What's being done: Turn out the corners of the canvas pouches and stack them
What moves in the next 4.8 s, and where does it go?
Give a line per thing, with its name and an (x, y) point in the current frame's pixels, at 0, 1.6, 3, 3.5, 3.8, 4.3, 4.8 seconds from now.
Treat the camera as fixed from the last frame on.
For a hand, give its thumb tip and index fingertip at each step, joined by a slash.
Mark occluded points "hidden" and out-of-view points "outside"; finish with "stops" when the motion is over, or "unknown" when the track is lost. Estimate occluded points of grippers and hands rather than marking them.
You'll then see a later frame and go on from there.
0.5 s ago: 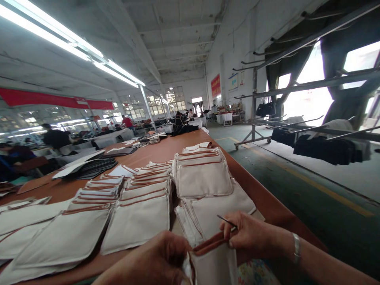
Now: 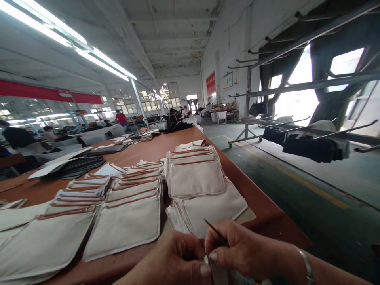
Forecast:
red-handled pointed tool: (218, 234) (221, 225) (223, 238) (187, 223) (205, 180) (216, 153) (221, 173)
brown-trimmed canvas pouch: (218, 276) (222, 274) (213, 278) (182, 239) (149, 200) (190, 144) (190, 144)
left hand: (214, 275)/(204, 284) (218, 253)/(207, 265) unknown
right hand: (215, 267)/(213, 259) (215, 255)/(214, 252) (216, 267)/(220, 267) (176, 267)/(178, 235) (165, 161)/(172, 161) (207, 154)/(209, 154) (219, 180)/(221, 177)

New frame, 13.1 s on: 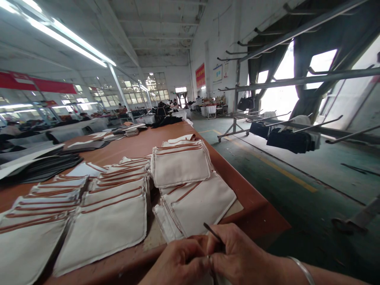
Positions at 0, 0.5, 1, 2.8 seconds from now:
red-handled pointed tool: (216, 237) (219, 232) hidden (196, 136)
brown-trimmed canvas pouch: (211, 278) (218, 276) (201, 278) (162, 120)
left hand: (213, 260)/(209, 274) (204, 270)/(207, 275) (205, 244)/(206, 270) (174, 181)/(175, 173)
right hand: (215, 265)/(215, 261) (214, 267)/(214, 260) (214, 267)/(219, 279) (187, 123)/(187, 127)

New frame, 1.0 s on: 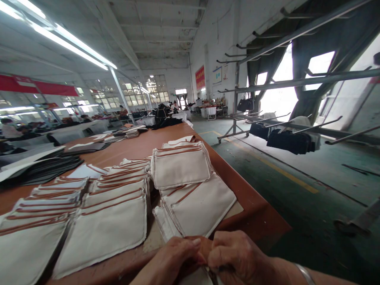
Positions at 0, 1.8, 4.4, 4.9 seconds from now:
red-handled pointed tool: hidden (196, 137) (199, 234) (200, 230)
brown-trimmed canvas pouch: (199, 276) (163, 125) (176, 142) (176, 142)
brown-trimmed canvas pouch: (181, 169) (181, 169) (197, 271) (200, 266)
left hand: (205, 245)/(206, 270) (174, 182)/(175, 174) unknown
right hand: (214, 267)/(218, 279) (187, 124)/(187, 128) (199, 264)/(191, 259) (191, 257)/(193, 253)

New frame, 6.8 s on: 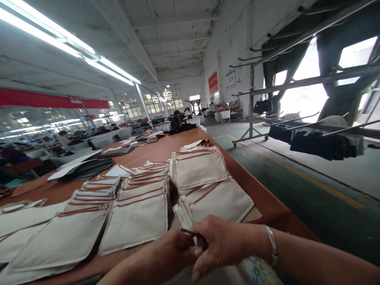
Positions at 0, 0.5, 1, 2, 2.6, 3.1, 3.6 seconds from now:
red-handled pointed tool: (192, 233) (220, 213) (224, 222) (232, 217) (230, 218) (225, 218) (226, 216)
brown-trimmed canvas pouch: (211, 276) (209, 267) (215, 253) (226, 250) (225, 252) (227, 252) (222, 249)
left hand: (205, 259)/(204, 273) outside/(186, 284) (216, 272)/(211, 255) (216, 242)/(211, 242) (207, 244)/(208, 249) (211, 239)/(209, 244) (216, 235)/(212, 239)
right hand: outside/(191, 260) (220, 234)/(218, 226) (215, 244)/(214, 236) (227, 243)/(222, 239) (227, 244)/(221, 239) (222, 240)/(218, 236) (222, 236)/(215, 234)

